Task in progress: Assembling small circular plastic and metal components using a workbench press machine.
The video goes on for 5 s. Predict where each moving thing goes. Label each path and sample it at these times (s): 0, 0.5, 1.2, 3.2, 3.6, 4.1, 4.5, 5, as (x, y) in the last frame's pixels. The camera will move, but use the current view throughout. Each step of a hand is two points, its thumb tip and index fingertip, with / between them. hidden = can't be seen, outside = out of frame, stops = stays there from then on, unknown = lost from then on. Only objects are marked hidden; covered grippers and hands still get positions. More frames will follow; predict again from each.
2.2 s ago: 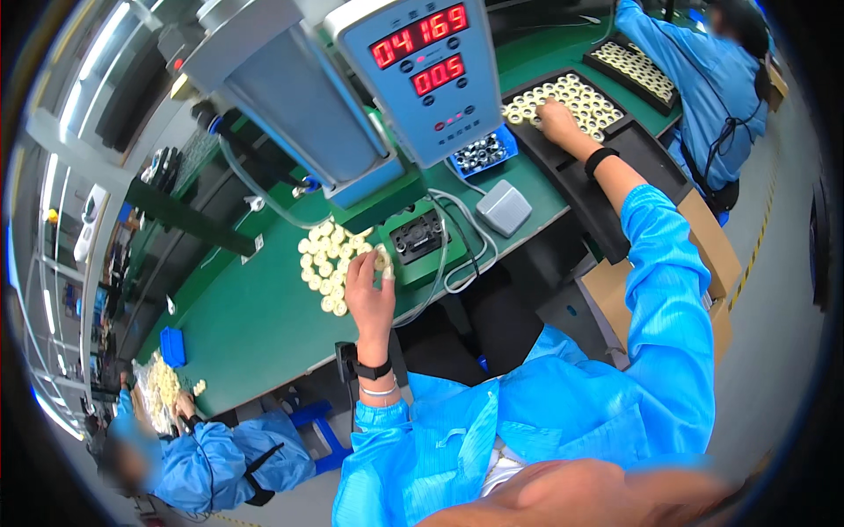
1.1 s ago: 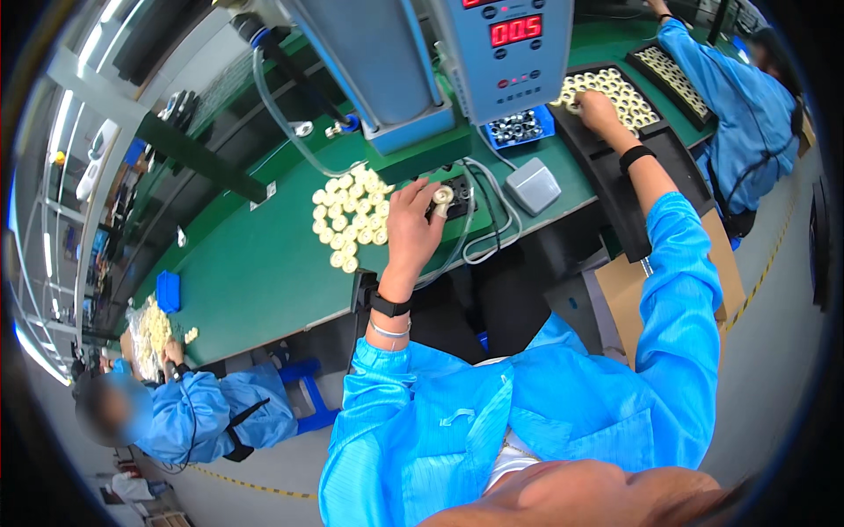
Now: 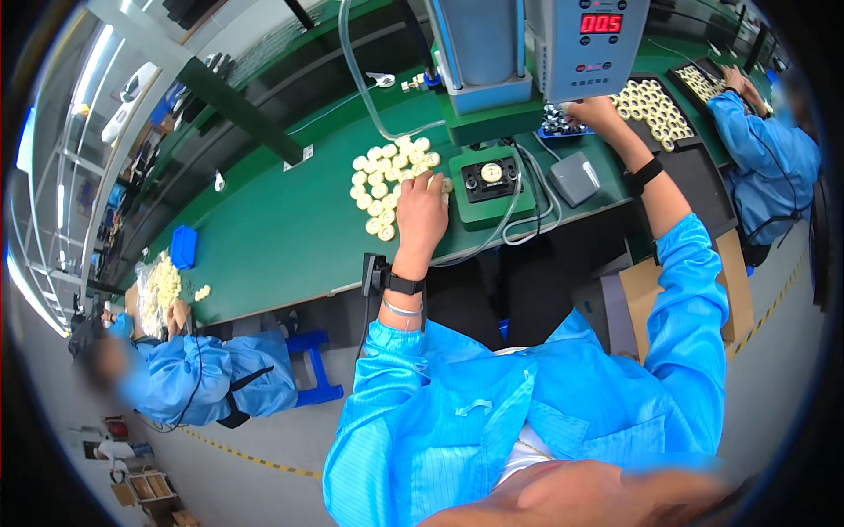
cream plastic wheel: (491, 173) (491, 173) (491, 173) (492, 153) (635, 117) (639, 121) (627, 112) hidden
cream plastic wheel: hidden hidden hidden (433, 211) (448, 201) (455, 195) (491, 167) (492, 176)
small metal bearing: (564, 109) (503, 144) (483, 146) hidden hidden hidden hidden hidden
left hand: (435, 199)/(439, 175) (430, 202)/(435, 180) (431, 222)/(428, 199) (435, 223)/(431, 200) (448, 214)/(443, 190) (452, 206)/(451, 184) (485, 177)/(488, 153) (481, 187)/(492, 162)
right hand: (565, 107)/(561, 100) (519, 139)/(506, 131) (514, 150)/(504, 126) (494, 159)/(496, 140) (633, 121)/(636, 119) (648, 124)/(645, 122) (622, 121)/(627, 102) (562, 123)/(558, 111)

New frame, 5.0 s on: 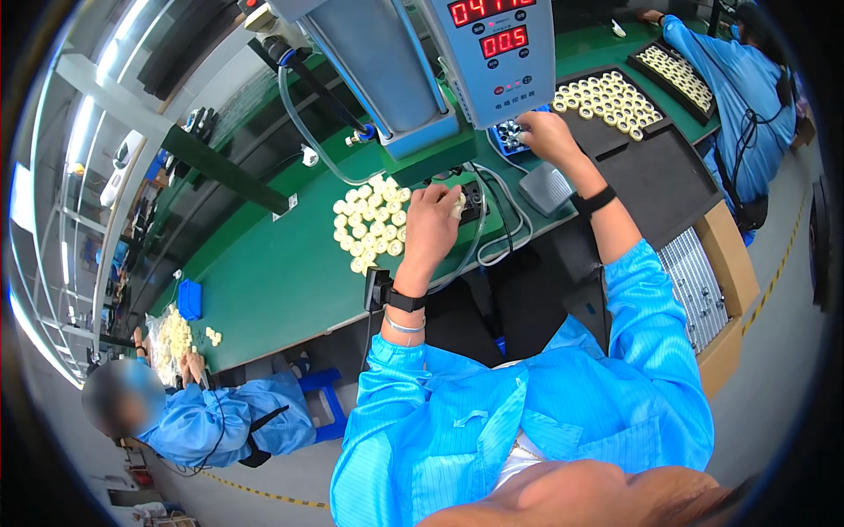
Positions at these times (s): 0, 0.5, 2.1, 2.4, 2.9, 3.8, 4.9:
cream plastic wheel: (460, 202) (459, 201) (455, 201) (455, 201) (455, 201) (492, 170) (575, 115)
left hand: (453, 213)/(459, 188) (450, 211)/(461, 190) (406, 267)/(395, 250) (403, 267)/(394, 251) (408, 266)/(398, 250) stops
right hand: (526, 136)/(521, 124) (524, 135)/(521, 133) (483, 183)/(475, 161) (524, 208)/(529, 178) (527, 196)/(532, 175) (495, 182)/(492, 161) (583, 118)/(585, 112)

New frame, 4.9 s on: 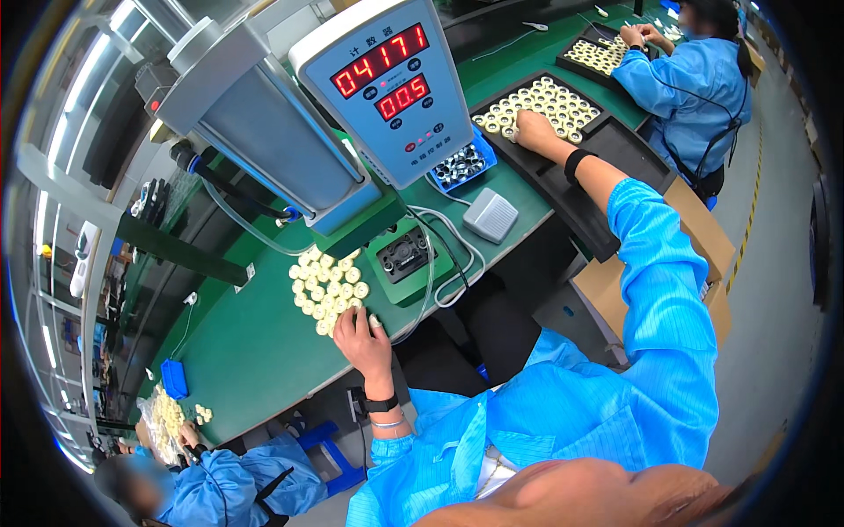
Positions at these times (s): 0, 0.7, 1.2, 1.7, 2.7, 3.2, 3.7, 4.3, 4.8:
cream plastic wheel: hidden (362, 286) (366, 286) (402, 247) (409, 244) (400, 253) stops
left hand: (373, 323)/(362, 310) (374, 303)/(360, 285) (367, 299)/(361, 283) (402, 264)/(407, 244) (409, 248)/(407, 234) (371, 298)/(359, 280) (371, 314)/(359, 300) unknown
right hand: (519, 132)/(520, 126) (468, 337)/(438, 323) (513, 224)/(515, 195) (500, 220)/(500, 205) (451, 153)/(447, 151) (458, 151)/(451, 145) (463, 154)/(462, 141) (472, 155)/(464, 145) (463, 156)/(465, 151)

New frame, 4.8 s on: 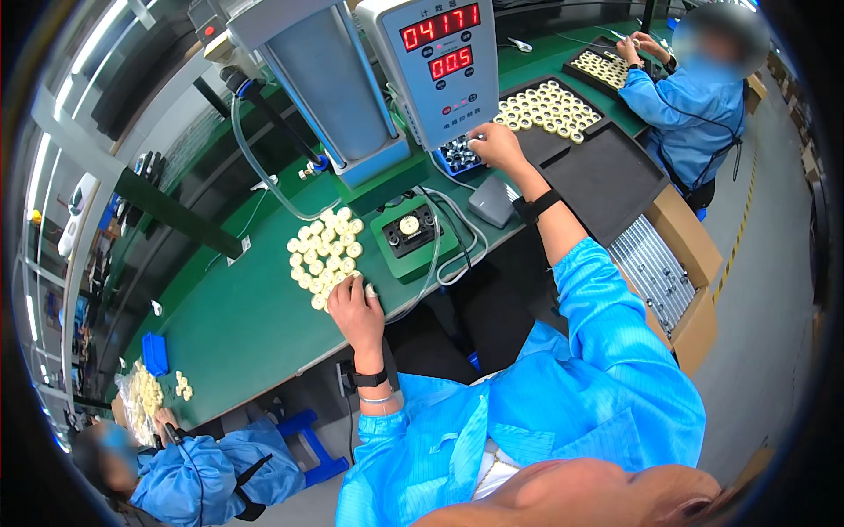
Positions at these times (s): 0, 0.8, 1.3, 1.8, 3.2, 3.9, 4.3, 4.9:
cream plastic wheel: (409, 225) (409, 225) (409, 225) (409, 225) (409, 225) (449, 173) (539, 132) hidden
small metal bearing: (471, 138) (442, 166) (396, 204) (397, 202) hidden hidden hidden hidden
right hand: (472, 144)/(474, 140) (449, 176)/(444, 150) (399, 207)/(394, 185) (420, 210)/(406, 181) (471, 211)/(470, 176) (448, 178)/(444, 157) (544, 134)/(538, 124) (544, 123)/(546, 117)

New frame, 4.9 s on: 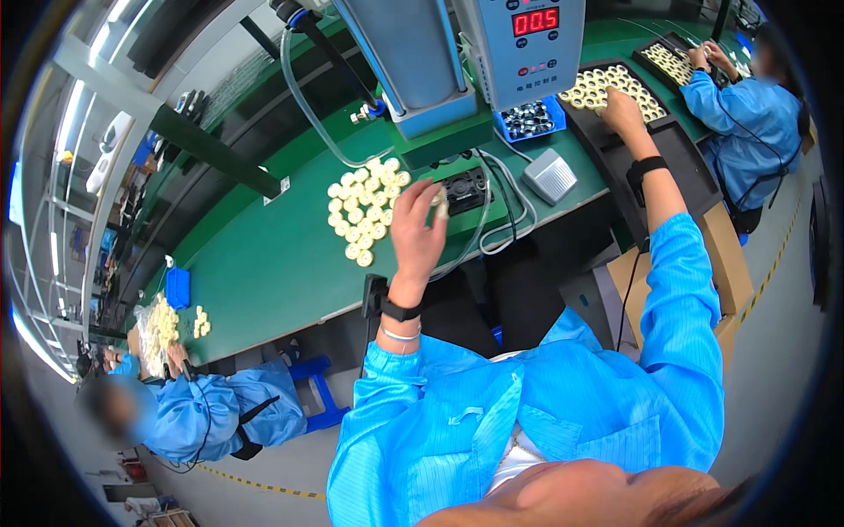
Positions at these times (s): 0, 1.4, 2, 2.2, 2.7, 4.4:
cream plastic wheel: (438, 196) (459, 186) (459, 186) (459, 186) (459, 186) (603, 107)
small metal bearing: hidden (509, 122) (445, 165) (444, 165) hidden hidden
left hand: (441, 206)/(437, 187) (370, 256)/(360, 236) (374, 257)/(367, 243) stops
right hand: (606, 106)/(608, 100) (513, 114)/(507, 108) (479, 157)/(462, 152) (482, 159)/(463, 150) (539, 170)/(538, 142) (605, 110)/(603, 102)

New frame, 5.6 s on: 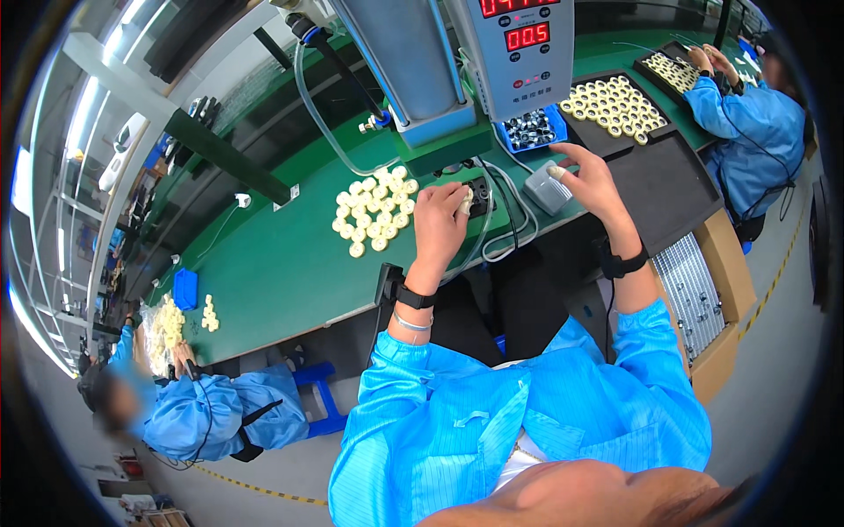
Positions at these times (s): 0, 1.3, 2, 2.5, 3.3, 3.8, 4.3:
cream plastic wheel: (466, 194) (440, 193) (440, 193) (440, 193) (440, 193) (485, 178) (580, 121)
left hand: (464, 207)/(465, 189) (392, 251)/(383, 234) (393, 250)/(383, 234) (391, 251)/(382, 236) (391, 252)/(384, 241) (385, 256)/(375, 241) (385, 254)/(375, 241)
right hand: (552, 168)/(553, 143) (465, 171)/(455, 161) (481, 180)/(469, 144) (539, 197)/(545, 173) (525, 196)/(542, 158) (476, 182)/(479, 162) (587, 119)/(586, 117)

